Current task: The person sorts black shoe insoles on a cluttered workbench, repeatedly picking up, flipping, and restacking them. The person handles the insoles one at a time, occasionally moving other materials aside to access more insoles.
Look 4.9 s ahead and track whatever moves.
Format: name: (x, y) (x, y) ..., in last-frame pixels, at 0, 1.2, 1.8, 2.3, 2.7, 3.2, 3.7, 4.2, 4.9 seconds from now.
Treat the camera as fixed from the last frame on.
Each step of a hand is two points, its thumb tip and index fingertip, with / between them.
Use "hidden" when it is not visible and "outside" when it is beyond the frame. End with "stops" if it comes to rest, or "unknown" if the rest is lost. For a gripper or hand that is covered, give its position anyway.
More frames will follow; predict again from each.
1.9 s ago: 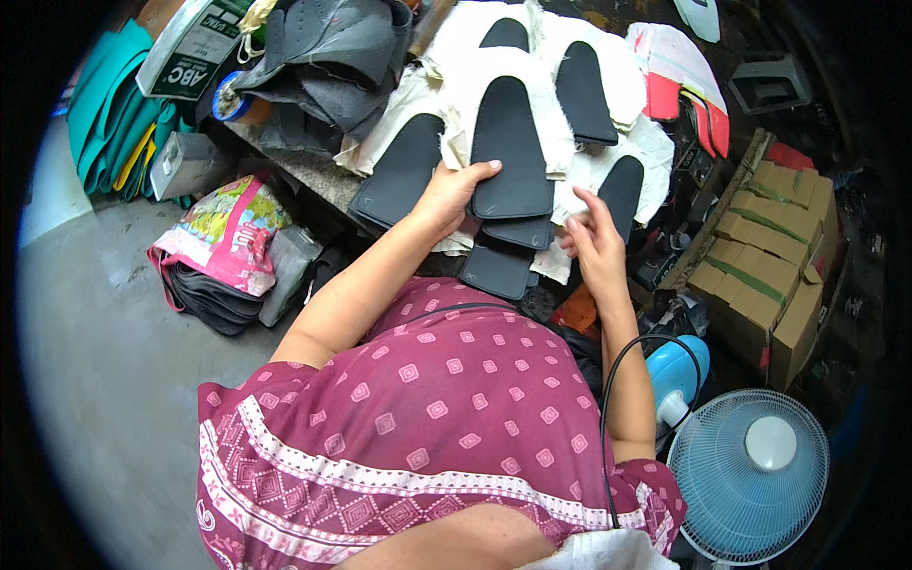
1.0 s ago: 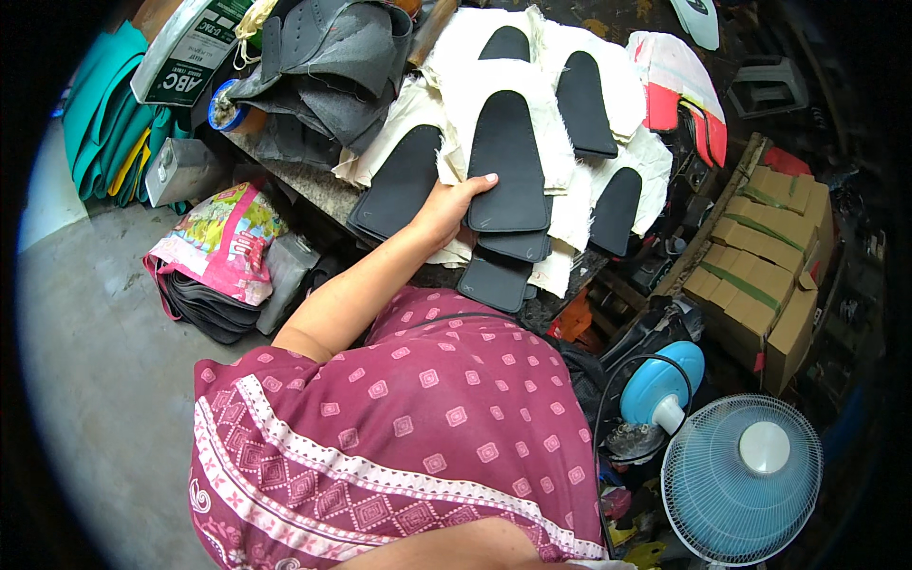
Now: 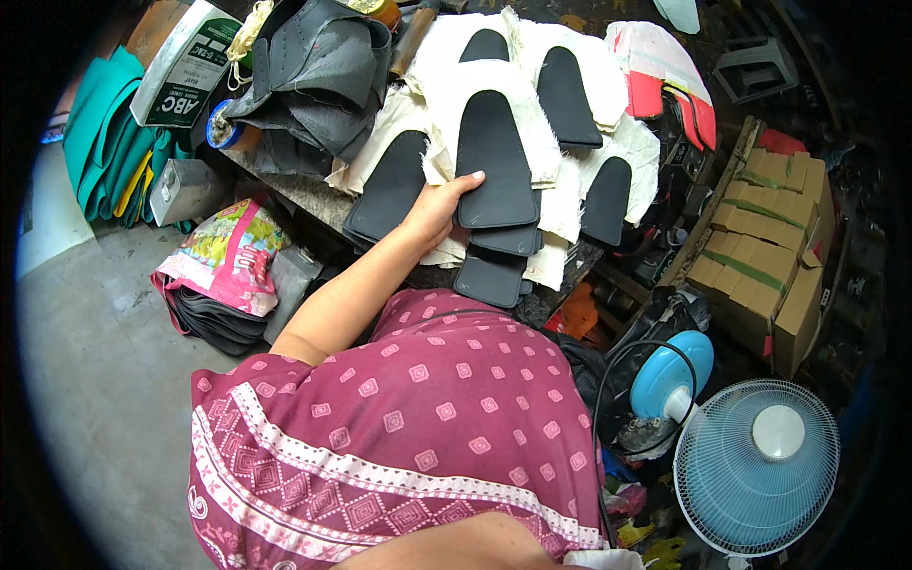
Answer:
right hand: (601, 461)/(609, 461) (607, 472)/(616, 471) (607, 475)/(615, 473) (602, 476)/(609, 474) (599, 478)/(604, 474) (605, 478)/(609, 473) (607, 476)/(613, 473) (641, 504)/(649, 502) (672, 451)/(678, 444)

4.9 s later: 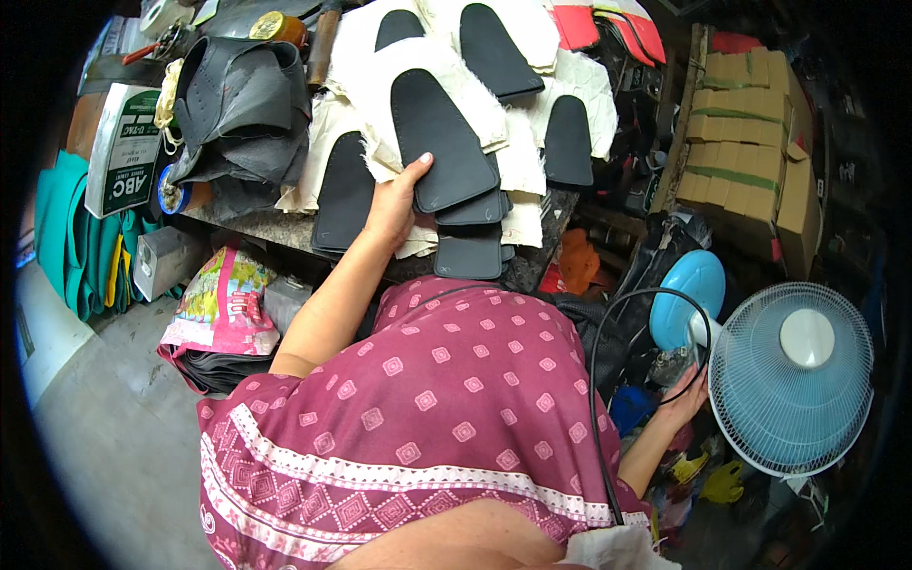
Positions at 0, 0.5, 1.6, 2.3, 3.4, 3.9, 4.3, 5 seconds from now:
left hand: (426, 156)/(423, 149) (426, 157)/(424, 150) (425, 158)/(425, 152) (426, 157)/(422, 150) (432, 155)/(435, 153) (438, 153)/(430, 141) (434, 153)/(436, 146) (412, 143)/(432, 143)
right hand: (705, 378)/(709, 369) (698, 425)/(700, 424) (660, 411)/(649, 413) (647, 423)/(631, 429) (651, 391)/(641, 396) (643, 342)/(636, 349) (637, 356)/(631, 362) (634, 371)/(630, 377)

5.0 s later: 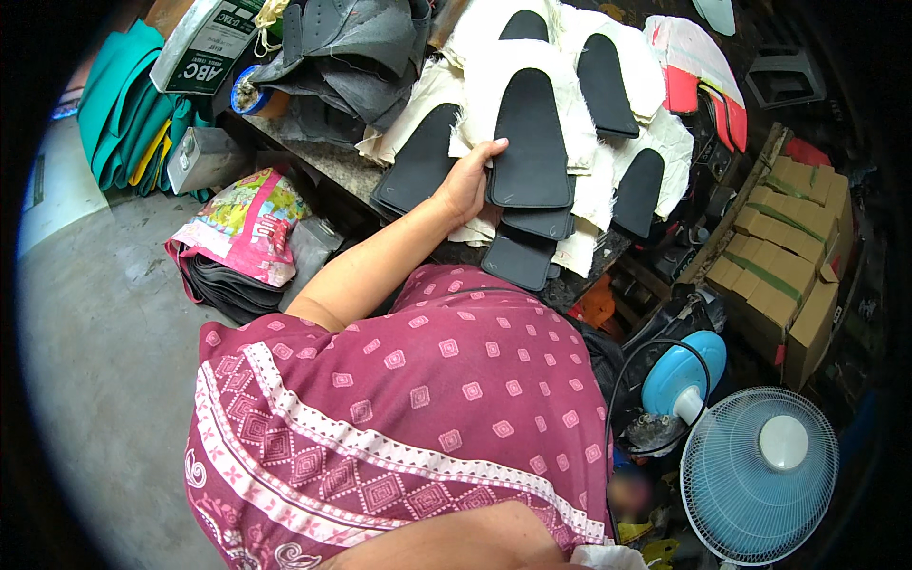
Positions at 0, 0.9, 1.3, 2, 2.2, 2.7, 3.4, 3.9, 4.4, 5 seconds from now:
stack of black insoles with white fabric: (530, 134) (542, 142) (485, 24) (572, 94) (570, 94) (582, 117) (584, 121) (579, 116) (587, 142) (587, 170)
left hand: (502, 138)/(518, 145) (521, 159)/(512, 143) (462, 46)/(452, 30) (540, 106)/(544, 109) (555, 126)/(552, 120) (542, 158)/(549, 157) (556, 165)/(575, 167) (563, 167)/(577, 165) (566, 201)/(567, 176) (547, 151)/(545, 122)
right hand: (617, 422)/(610, 426) (588, 431)/(586, 436) (567, 453)/(570, 455) (570, 476)/(575, 476) (590, 459)/(590, 459) (653, 396)/(637, 396) (609, 383)/(594, 370) (608, 356)/(601, 355) (624, 194)/(616, 179) (630, 221)/(631, 201)

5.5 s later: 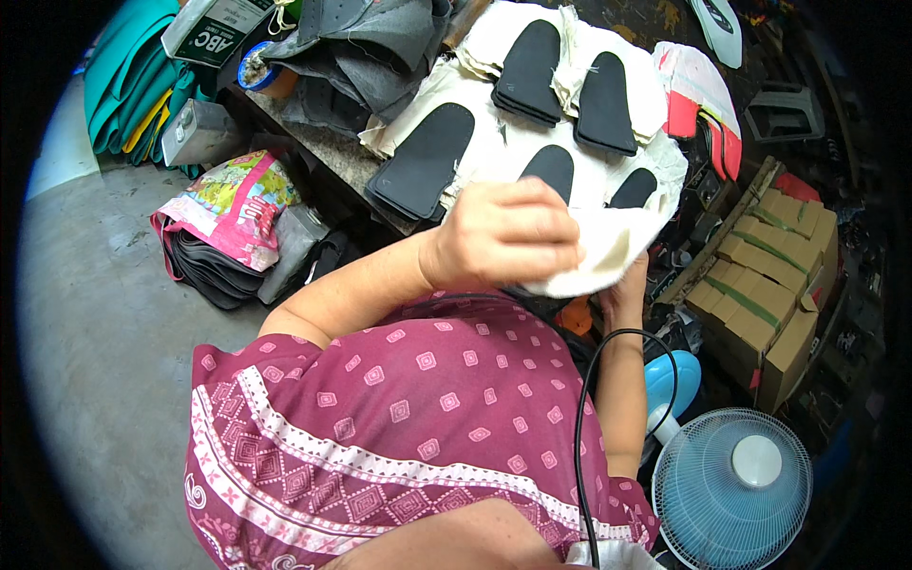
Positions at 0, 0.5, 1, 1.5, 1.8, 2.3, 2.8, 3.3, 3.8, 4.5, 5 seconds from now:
stack of black insoles with white fabric: (601, 249) (574, 173) (522, 140) (540, 136) (619, 82) (619, 103) stops
stack of black insoles with white fabric: (604, 101) (604, 101) (604, 101) (642, 91) (754, 121) (734, 109) (567, 116) (551, 125) (560, 133) (548, 144) (532, 146)
left hand: (554, 260)/(569, 247) (494, 106)/(490, 91) (496, 157)/(491, 142) (516, 145)/(518, 130) (586, 93)/(582, 77) (600, 119)/(560, 67) (524, 124)/(533, 119) (515, 127)/(527, 138) (519, 132)/(532, 138) (524, 132)/(535, 153) (513, 155)/(520, 164)
right hand: (615, 226)/(613, 209) (609, 219)/(604, 207) (609, 159)/(609, 157) (652, 142)/(670, 138) (728, 171)/(736, 154) (711, 167)/(723, 151) (563, 180)/(587, 135) (564, 183)/(567, 156) (561, 199)/(583, 153) (571, 187)/(568, 158) (598, 180)/(633, 147)

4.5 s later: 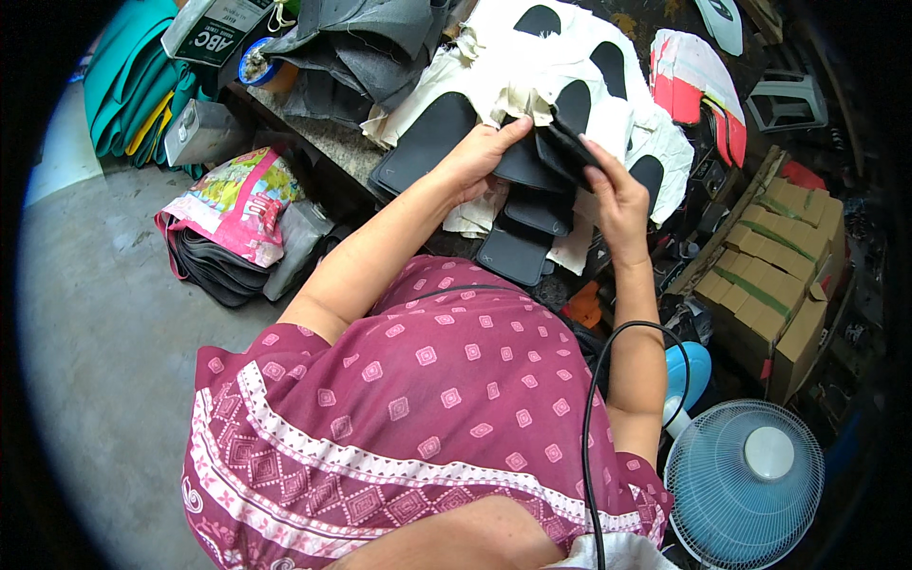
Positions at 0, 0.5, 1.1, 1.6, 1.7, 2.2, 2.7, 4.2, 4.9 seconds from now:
stack of black insoles with white fabric: (551, 128) (535, 131) (554, 218) (567, 213) (573, 216) (616, 147) (636, 91) (618, 88) (631, 64)
left hand: (528, 118)/(539, 140) (517, 142)/(524, 152) (542, 233)/(516, 232) (522, 221)/(512, 213) (529, 213)/(521, 195) (584, 171)/(590, 144) (596, 96)/(598, 73) (585, 100)/(601, 69) (619, 111)/(633, 80)
right hand: (577, 173)/(572, 143) (604, 164)/(638, 131) (577, 180)/(586, 175) (553, 237)/(561, 168) (568, 226)/(574, 182) (628, 165)/(629, 154) (642, 133)/(647, 117) (619, 123)/(656, 106) (630, 114)/(652, 84)

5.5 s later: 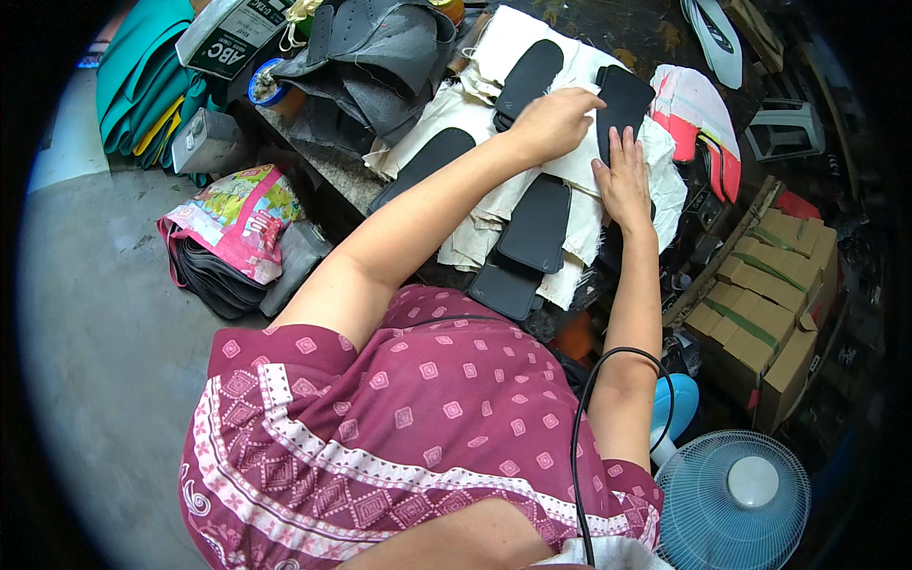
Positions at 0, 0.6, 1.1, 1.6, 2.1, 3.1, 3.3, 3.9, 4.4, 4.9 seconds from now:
stack of black insoles with white fabric: (526, 77) (531, 86) (526, 45) (517, 152) (519, 154) (512, 158) (514, 156) (519, 159) (512, 161) (488, 170)
left hand: (583, 116)/(591, 104) (520, 102)/(492, 80) (485, 57)/(465, 24) (494, 170)/(477, 162) (483, 168)/(501, 169) (473, 190)/(492, 174) (474, 191)/(492, 173) (483, 185)/(495, 170) (476, 205)/(489, 171) (479, 184)/(479, 174)
right hand: (597, 161)/(614, 129) (568, 170)/(578, 145) (580, 165)/(583, 149) (571, 183)/(580, 149) (516, 204)/(526, 156) (518, 201)/(517, 175) (531, 194)/(529, 169) (531, 212)/(531, 175) (558, 201)/(552, 161) (501, 239)/(491, 207)

